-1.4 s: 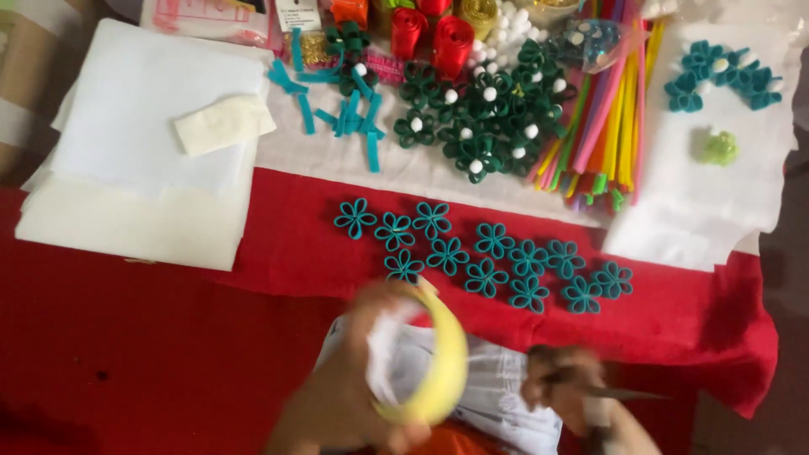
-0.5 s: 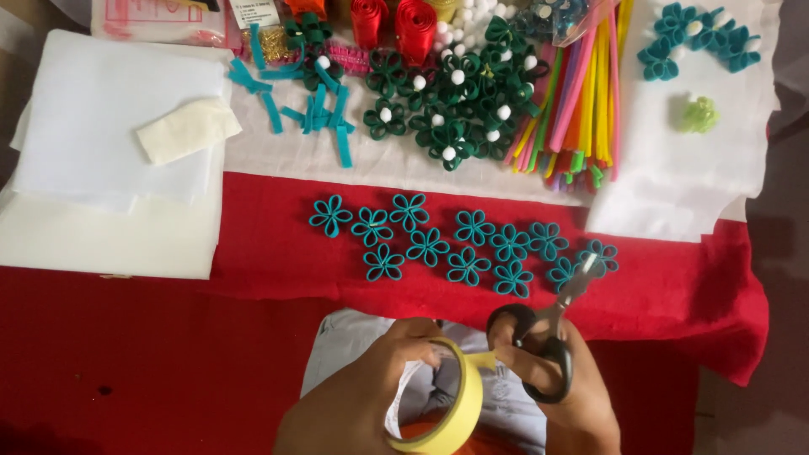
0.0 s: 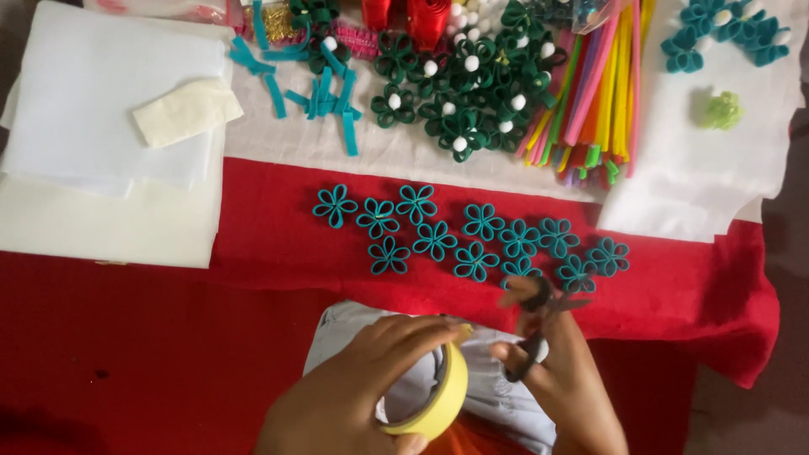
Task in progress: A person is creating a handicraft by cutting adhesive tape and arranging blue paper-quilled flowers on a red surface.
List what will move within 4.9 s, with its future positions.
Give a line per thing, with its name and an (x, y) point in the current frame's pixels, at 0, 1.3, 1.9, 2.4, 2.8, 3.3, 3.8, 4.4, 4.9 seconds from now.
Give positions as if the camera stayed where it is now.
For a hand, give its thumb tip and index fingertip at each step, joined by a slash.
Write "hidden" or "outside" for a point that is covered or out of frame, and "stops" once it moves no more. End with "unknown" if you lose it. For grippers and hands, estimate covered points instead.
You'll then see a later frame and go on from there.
yellow tape roll: (422, 389) (425, 402) (424, 406) (425, 407) (424, 406) (415, 398) (237, 217) (244, 214) (244, 214)
black-handled scissors: (541, 318) (502, 384) (503, 386) (503, 384) (503, 382) (505, 360) (517, 335) (486, 330) (480, 338)
small piece of yellow tape: hidden hidden hidden hidden hidden (473, 312) (513, 296) (449, 308) (441, 315)
left hand: (424, 451)/(462, 336) (428, 447)/(463, 340) (424, 448)/(461, 346) (426, 449)/(463, 347) (427, 449)/(463, 348) (415, 445)/(447, 339) (288, 229)/(208, 181) (435, 319)/(441, 297) (440, 315)/(435, 308)
right hand: (490, 351)/(507, 330) (504, 439)/(491, 402) (508, 447)/(491, 401) (512, 440)/(493, 403) (510, 440)/(496, 404) (509, 394)/(500, 391) (481, 376)/(516, 303) (478, 361)/(503, 315) (478, 369)/(491, 324)

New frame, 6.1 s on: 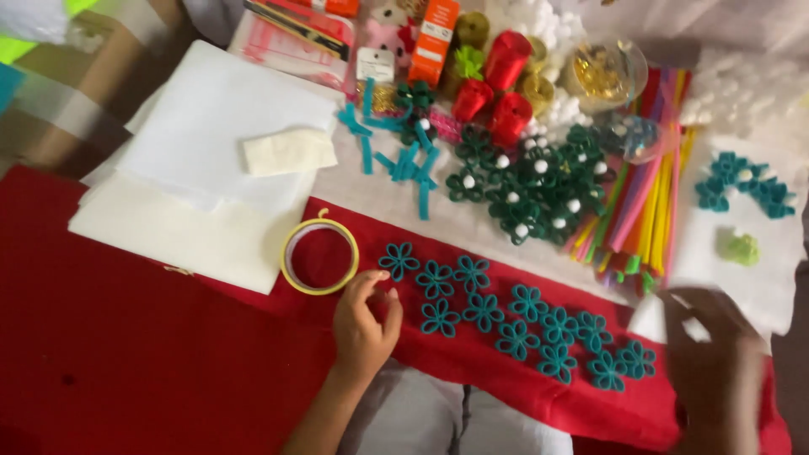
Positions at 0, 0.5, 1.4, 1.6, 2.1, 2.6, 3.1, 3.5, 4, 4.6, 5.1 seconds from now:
teal craft strip: (427, 166) (453, 205) (516, 306) (516, 360) (520, 381) (521, 390) (525, 392) (524, 396) (523, 400) stops
small piece of yellow tape: (383, 274) (383, 267) (397, 277) (491, 318) (503, 328) (503, 340) (513, 349) (536, 379) (536, 375) (548, 400) (540, 401)
left hand: (392, 295)/(375, 275) (384, 285)/(380, 265) (406, 309)/(399, 280) (491, 353)/(488, 316) (508, 373)/(504, 327) (511, 386)/(504, 342) (524, 402)/(515, 351) (528, 431)/(536, 380) (519, 412)/(527, 359) (518, 411)/(521, 392) (521, 414)/(528, 400)
right hand: (666, 311)/(663, 297) (423, 160)/(418, 154) (529, 319)/(532, 301) (528, 370)/(529, 351) (516, 398)/(516, 381) (524, 409)/(529, 399) (526, 412)/(532, 398) (533, 395)/(539, 381) (520, 422)/(551, 379) (542, 426)/(549, 414) (531, 434)/(541, 422)

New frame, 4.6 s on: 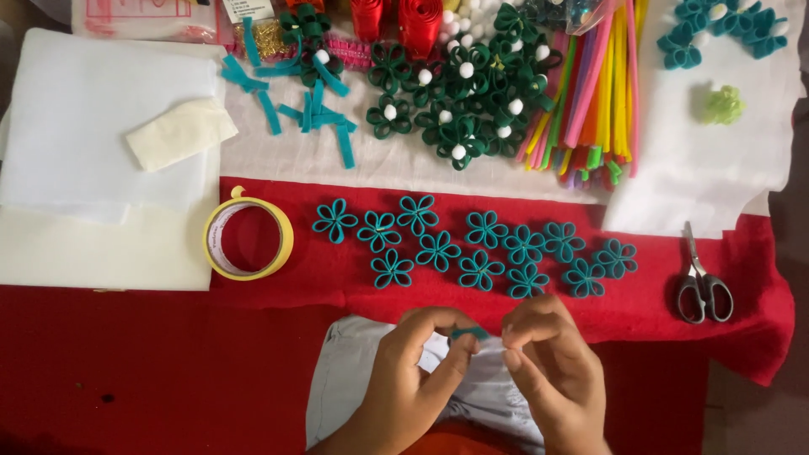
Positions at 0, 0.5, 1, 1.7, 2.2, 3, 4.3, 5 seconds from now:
teal craft strip: (470, 334) (473, 339) (475, 344) (487, 340) (485, 338) (489, 351) (613, 285) (675, 278)
small piece of yellow tape: (507, 330) (499, 332) (492, 339) hidden hidden hidden hidden hidden
left hand: (470, 352)/(470, 331) (474, 355)/(478, 339) (477, 361)/(483, 342) (476, 356)/(484, 337) (477, 356)/(476, 339) (471, 360)/(476, 343) (444, 356)/(430, 298) (388, 308)/(381, 267)
right hand: (504, 359)/(509, 344) (494, 369)/(500, 355) (494, 358)/(502, 344) (484, 348)/(499, 335) (484, 347)/(500, 335) (482, 365)/(488, 349) (611, 310)/(618, 313) (646, 294)/(666, 295)

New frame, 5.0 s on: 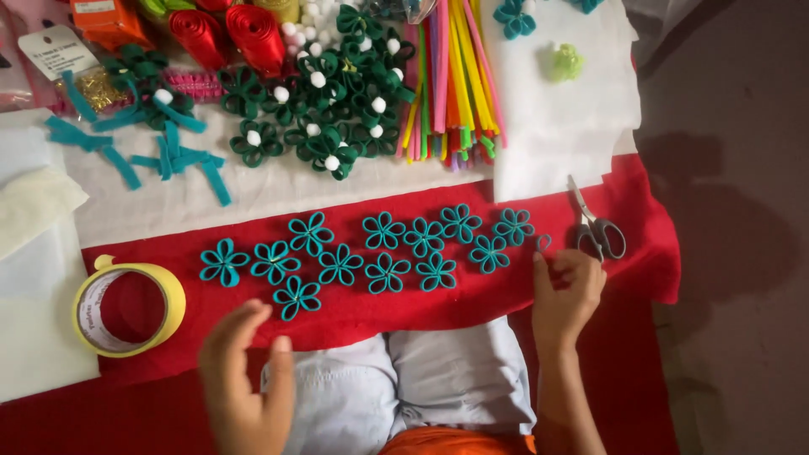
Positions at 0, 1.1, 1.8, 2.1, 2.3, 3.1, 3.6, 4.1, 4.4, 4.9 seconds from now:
yellow tape roll: (129, 310) (115, 318) (324, 427) (325, 427) (329, 428) (342, 431) (342, 432) (341, 431) stops
black-handled scissors: (592, 225) (592, 230) (520, 347) (454, 403) (444, 400) (453, 390) (453, 389) (455, 386) (448, 386) (443, 389)
teal craft strip: (542, 244) (521, 266) stops
left hand: (285, 348)/(263, 310) (169, 330)/(143, 334) outside outside outside outside outside outside outside outside
right hand: (538, 260)/(553, 257) (590, 249)/(604, 242) (480, 328)/(468, 325) outside/(413, 371) outside/(409, 386) outside/(425, 400) outside/(433, 395) (455, 435)/(430, 399) (443, 437)/(438, 413) outside/(411, 403)

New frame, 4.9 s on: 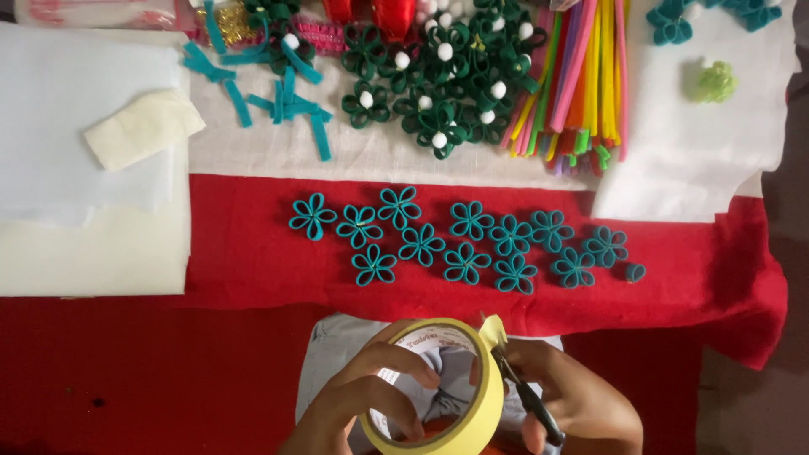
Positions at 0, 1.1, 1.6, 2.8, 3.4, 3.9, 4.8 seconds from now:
yellow tape roll: (430, 391) (415, 393) (374, 397) (382, 409) (369, 401) (371, 393) (189, 217)
black-handled scissors: (517, 380) (508, 378) (507, 386) (517, 397) (521, 399) (512, 399) (483, 349)
small piece of yellow tape: hidden hidden hidden hidden hidden (448, 390) (453, 301)
left hand: (417, 452)/(404, 443) outside/(394, 438) outside/(316, 445) outside/(318, 418) outside/(325, 414) (322, 447)/(315, 405) (244, 239)/(206, 230)
right hand: (509, 446)/(475, 385) (510, 433)/(495, 407) (503, 453)/(477, 363) (550, 428)/(522, 417) (552, 427)/(543, 424) (548, 419)/(516, 399) (475, 417)/(469, 308)

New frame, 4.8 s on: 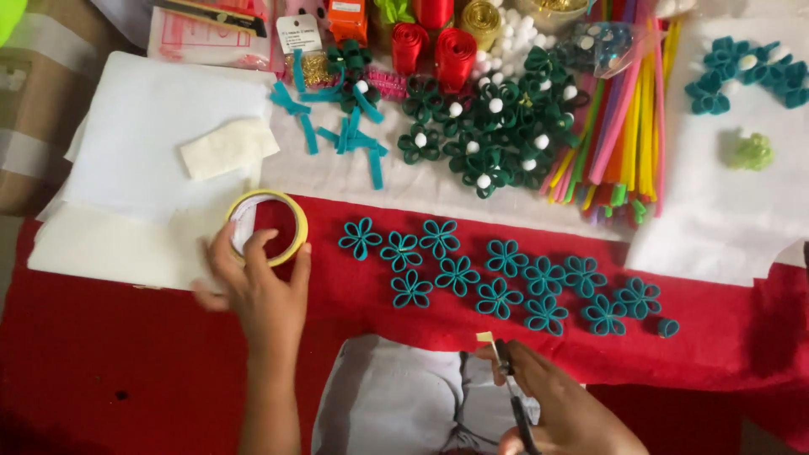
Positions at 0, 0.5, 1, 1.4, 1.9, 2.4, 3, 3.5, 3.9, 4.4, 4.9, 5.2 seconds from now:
black-handled scissors: (511, 385) (505, 388) (802, 338) (771, 326) (747, 324) stops
teal craft strip: (375, 169) (375, 169) (375, 169) (375, 169) (375, 169) (371, 175) (475, 303) (501, 350) (494, 339) (506, 349) (501, 354) (500, 369)
small piece of yellow tape: (484, 336) (472, 340) (349, 260) (333, 257) (342, 259) (327, 254) (362, 250) (469, 289) (463, 269) (483, 301) (492, 310) (500, 325)
left hand: (307, 252)/(280, 239) (465, 346)/(464, 331) (356, 283)/(348, 262) (343, 270)/(325, 259) (350, 273)/(327, 260) (339, 271)/(316, 253) (370, 284)/(358, 254) (468, 323)/(471, 287) (480, 341)/(464, 274) (490, 363)/(480, 302) (489, 365)/(491, 311) (490, 378)/(500, 329)
right hand: (497, 452)/(499, 347) (486, 453)/(510, 350) (769, 358)/(768, 342) (749, 338)/(791, 346) (498, 180)/(489, 167) (391, 172)/(383, 163) (492, 311)/(492, 297) (509, 350)/(505, 352) (497, 361)/(499, 349) (506, 356)/(508, 354) (513, 341)/(508, 332) (505, 342)/(506, 329)

